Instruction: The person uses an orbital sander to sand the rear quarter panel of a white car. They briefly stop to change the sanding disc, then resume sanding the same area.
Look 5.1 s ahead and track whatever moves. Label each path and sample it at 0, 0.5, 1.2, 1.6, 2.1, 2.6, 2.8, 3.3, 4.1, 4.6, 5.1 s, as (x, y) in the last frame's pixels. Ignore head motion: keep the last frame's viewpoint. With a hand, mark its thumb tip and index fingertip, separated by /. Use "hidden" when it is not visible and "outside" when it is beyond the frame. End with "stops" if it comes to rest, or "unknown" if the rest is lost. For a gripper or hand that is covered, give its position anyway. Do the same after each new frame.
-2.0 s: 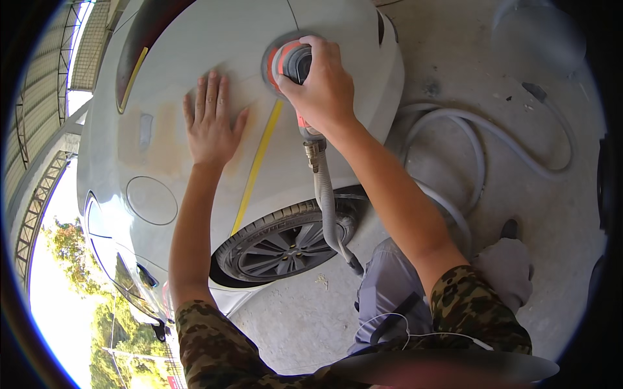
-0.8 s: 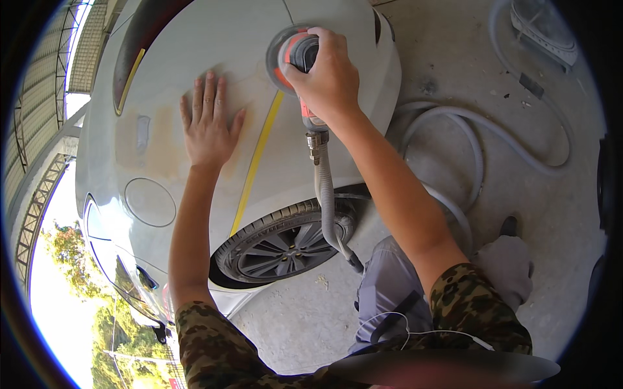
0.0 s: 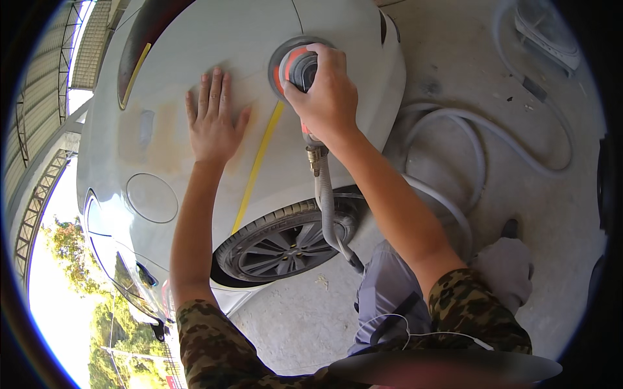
orange and grey orbital sander: (303, 85) (294, 85) (284, 92) (282, 95) (291, 86) (292, 83) (298, 80) (344, 57) (349, 61) (344, 65) (368, 60)
grey sander hose: (327, 214) (330, 215) (320, 223) (319, 223) (321, 220) (321, 219) (326, 218) (340, 207) stops
right hand: (285, 85)/(309, 50) (278, 88)/(300, 51) (267, 94)/(291, 57) (264, 96)/(285, 57) (272, 83)/(295, 47) (273, 80)/(297, 44) (278, 78)/(302, 42) (324, 44)/(358, 17) (334, 44)/(369, 19) (328, 50)/(360, 24) (359, 38)/(388, 16)

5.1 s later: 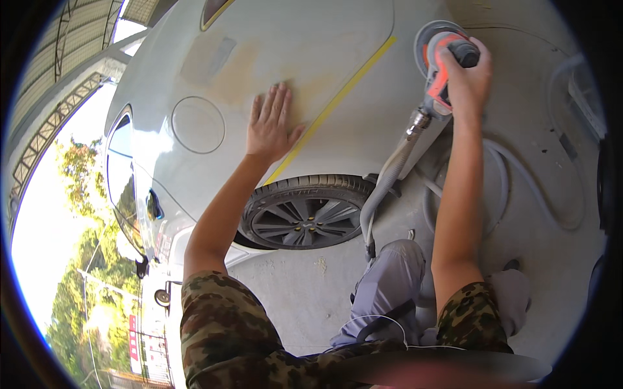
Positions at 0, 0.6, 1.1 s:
orange and grey orbital sander: (444, 68) (435, 74) (433, 77)
grey sander hose: (380, 190) (374, 195) (369, 197)
left hand: (301, 126)/(285, 91) (302, 161)/(296, 130) (281, 188)/(273, 161)
right hand: (443, 47)/(470, 39) (434, 53)/(463, 43) (438, 59)/(458, 43)

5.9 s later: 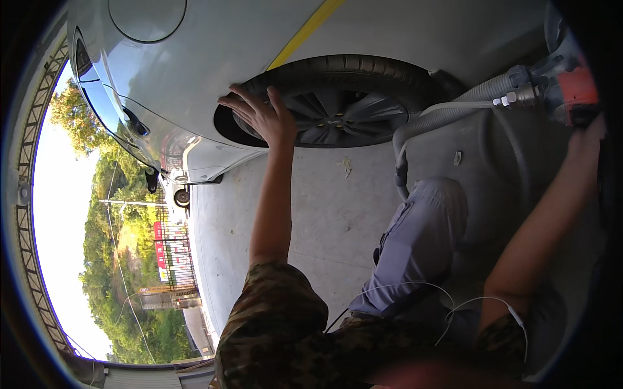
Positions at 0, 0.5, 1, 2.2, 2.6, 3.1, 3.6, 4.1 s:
grey sander hose: hidden (443, 142) (449, 281) hidden hidden hidden hidden hidden
left hand: (275, 87)/(229, 84) (379, 207)/(378, 191) (330, 292)/(340, 287) (574, 215)/(565, 200) unknown

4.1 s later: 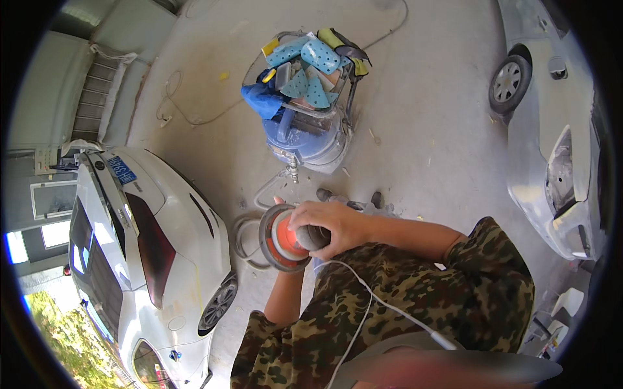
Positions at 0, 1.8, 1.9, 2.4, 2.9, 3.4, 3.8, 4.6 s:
orange and grey orbital sander: (293, 237) (397, 78) (396, 78) (394, 78) (381, 72) (362, 60) (350, 67) (249, 271)
blue perforated sanding disc: hidden (283, 70) (283, 69) (267, 74) (248, 85) (247, 78) (247, 99) (249, 310)
grey sander hose: (243, 222) (294, 132) (294, 132) (288, 139) (283, 152) (290, 152) (311, 161) (286, 334)
left hand: (316, 216)/(310, 203) (279, 78)/(271, 66) (279, 77)/(272, 67) (262, 86)/(256, 74) (246, 92)/(254, 93) (250, 80)/(258, 81) (231, 120)/(247, 103) (285, 324)/(249, 309)
right hand: (313, 252)/(294, 227) (401, 77)/(410, 65) (400, 77)/(409, 65) (398, 78)/(406, 65) (384, 70)/(392, 57) (364, 58)/(368, 44) (353, 65)/(352, 50) (249, 268)/(219, 243)

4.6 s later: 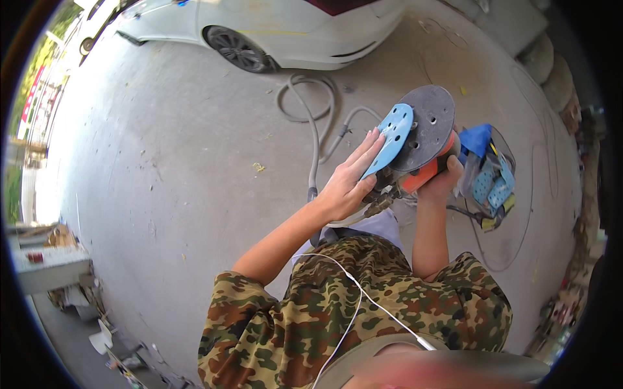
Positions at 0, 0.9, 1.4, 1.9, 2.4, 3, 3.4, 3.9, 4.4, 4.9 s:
orange and grey orbital sander: (423, 146) (321, 163) (314, 155) (358, 110) (405, 77) (395, 117) (401, 144) (369, 161) (366, 160) (363, 161)
blue perforated sanding disc: (388, 139) (289, 169) (278, 173) (295, 97) (390, 129) (399, 94) (409, 101) (405, 103) (400, 105) (397, 104)
grey sander hose: (314, 165) (314, 242) (306, 219) (309, 191) (293, 199) (317, 180) (314, 182) (312, 194) (309, 193) (310, 189)
left hand: (372, 178)/(378, 135) (292, 203)/(284, 174) (269, 179)/(278, 163) (274, 132)/(291, 97) (376, 186)/(397, 149) (372, 141)/(390, 93) (405, 158)/(421, 119) unknown
right hand: (452, 159)/(447, 123) (338, 166)/(325, 130) (312, 165)/(328, 123) (390, 116)/(378, 87) (398, 107)/(376, 87) (419, 126)/(402, 103) (422, 125)/(403, 100) (418, 121)/(397, 96) stops

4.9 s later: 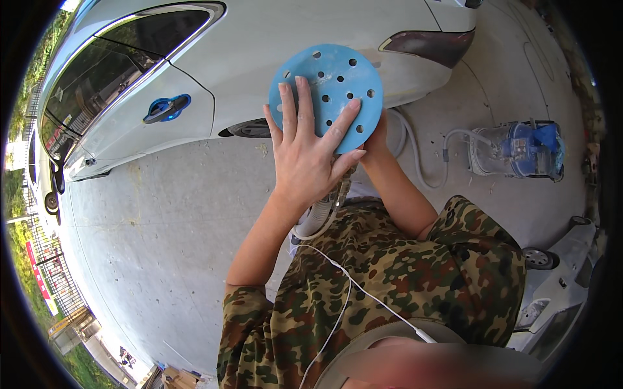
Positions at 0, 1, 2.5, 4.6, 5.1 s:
orange and grey orbital sander: (348, 167) (325, 127) (338, 126) (344, 123) (348, 120)
blue perforated sanding disc: (326, 99) (286, 106) hidden hidden hidden
grey sander hose: (311, 222) (316, 205) (297, 171) (314, 166) (318, 165)
left hand: (364, 152)/(358, 105) (287, 106)/(283, 63) (302, 162)/(300, 137) (304, 163)/(306, 130) (306, 162)/(309, 128)
right hand: (372, 98)/(334, 87) (330, 126)/(325, 93) (353, 123)/(356, 126) (365, 117)/(369, 119) (369, 115)/(371, 117)

